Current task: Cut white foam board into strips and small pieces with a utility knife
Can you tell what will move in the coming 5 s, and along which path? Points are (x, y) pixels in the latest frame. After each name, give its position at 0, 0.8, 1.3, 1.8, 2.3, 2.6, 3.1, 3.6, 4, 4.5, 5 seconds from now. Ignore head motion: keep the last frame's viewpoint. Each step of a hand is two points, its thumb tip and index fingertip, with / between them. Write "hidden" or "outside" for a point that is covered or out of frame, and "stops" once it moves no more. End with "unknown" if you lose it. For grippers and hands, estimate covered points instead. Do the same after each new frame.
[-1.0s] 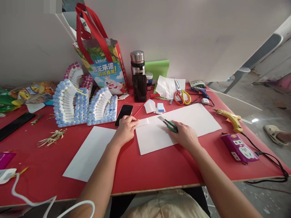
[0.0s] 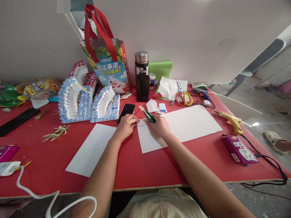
green utility knife: (150, 116) (148, 116) (148, 116) (148, 116) (147, 115) (147, 116) (147, 115) (147, 116) (145, 111) stops
squarish white foam board: (92, 149) (92, 149) (92, 149) (99, 150) (99, 166) (139, 159) (144, 161) (144, 156) stops
left hand: (136, 122)/(142, 121) (137, 121)/(143, 122) (110, 133)/(109, 122) (113, 144)/(96, 131) (114, 154)/(103, 137) (147, 154)/(132, 136) (157, 166)/(148, 140) (157, 158)/(149, 136) (152, 147)/(149, 135) stops
right hand: (149, 122)/(152, 123) (150, 122)/(150, 121) (149, 122)/(149, 121) (149, 122)/(149, 121) (150, 122)/(149, 120) (150, 123)/(149, 120) (150, 122)/(149, 120) (148, 124)/(149, 120) (147, 118)/(148, 116) (146, 117)/(146, 114) (145, 117)/(144, 114)

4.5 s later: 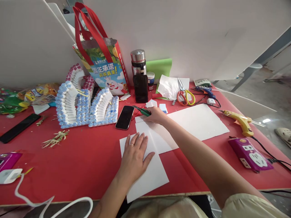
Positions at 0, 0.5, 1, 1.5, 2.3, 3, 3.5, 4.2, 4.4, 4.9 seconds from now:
squarish white foam board: (143, 163) (143, 163) (142, 159) (141, 158) (142, 148) stops
black smartphone: (125, 117) (125, 117) (125, 117) (125, 117) (125, 117) (126, 115) (126, 110) (127, 106) stops
left hand: (152, 152)/(148, 138) (152, 152)/(149, 138) (151, 149)/(147, 135) (150, 146)/(147, 133) (150, 137)/(147, 126) (124, 127)/(127, 124) (125, 119)/(123, 116) (154, 145)/(147, 129) (154, 143)/(147, 128) (152, 142)/(148, 127)

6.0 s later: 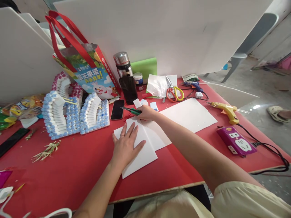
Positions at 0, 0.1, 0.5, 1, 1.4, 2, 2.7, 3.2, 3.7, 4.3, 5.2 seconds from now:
green utility knife: (135, 111) (135, 111) (136, 110) (137, 110) (137, 111) (136, 111) (136, 111) (136, 110) (137, 110) (165, 144) (187, 161)
squarish white foam board: (134, 147) (134, 147) (132, 143) (132, 141) (132, 140) (132, 140) (132, 139) stops
small white foam rectangle: (131, 120) (131, 120) hidden hidden hidden hidden hidden hidden (143, 105) (156, 108) (156, 108)
left hand: (143, 140)/(138, 127) (143, 140)/(138, 127) (142, 136)/(136, 124) (142, 134)/(136, 122) (142, 134)/(136, 122) (142, 135)/(136, 122) (145, 131)/(139, 122) (144, 130)/(138, 118) (143, 128)/(139, 120) stops
right hand: (133, 119)/(139, 117) (134, 119)/(139, 117) (136, 118)/(139, 116) (136, 117)/(139, 115) (137, 117)/(138, 116) (137, 118)/(138, 116) (137, 118)/(139, 116) (139, 119)/(139, 117) (141, 119)/(141, 116) (168, 149)/(170, 146) (177, 145)/(174, 137)

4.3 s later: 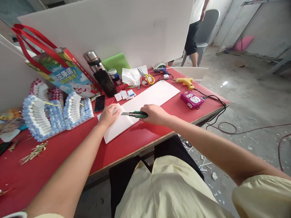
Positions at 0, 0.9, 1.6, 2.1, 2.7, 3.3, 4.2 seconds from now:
green utility knife: (138, 114) (160, 119) stops
small white foam rectangle: (130, 93) (130, 93) (129, 95) (127, 124) (125, 141) (125, 135) (125, 135)
right hand: (141, 118)/(143, 117) (144, 111)/(143, 108) (131, 96)/(128, 93) (127, 117)/(126, 116) (127, 143)/(131, 142) (131, 136)/(132, 138) (133, 136)/(133, 138)

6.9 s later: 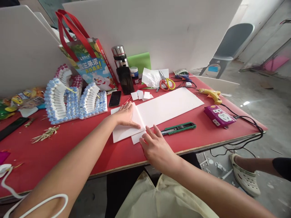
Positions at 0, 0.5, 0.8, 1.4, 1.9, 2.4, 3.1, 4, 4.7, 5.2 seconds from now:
green utility knife: (178, 129) (178, 129) (178, 129) (178, 129) (169, 131) (170, 138) (150, 133) (145, 110) hidden hidden
small white foam rectangle: (138, 137) (137, 138) (137, 138) (128, 143) stops
right hand: (146, 148)/(142, 142) (146, 148)/(142, 141) (145, 146)/(143, 144) (151, 132)/(142, 133) (170, 130)/(162, 128) (174, 139)/(167, 136) (148, 135)/(148, 134) (139, 110)/(139, 111) unknown

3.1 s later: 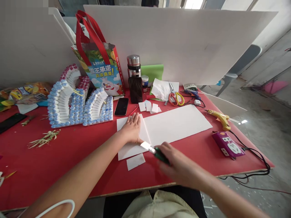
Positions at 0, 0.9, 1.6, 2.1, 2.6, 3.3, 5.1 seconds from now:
green utility knife: (160, 155) (154, 126) hidden hidden hidden (174, 176) (194, 148)
right hand: (159, 159)/(158, 158) (149, 126)/(148, 126) unknown

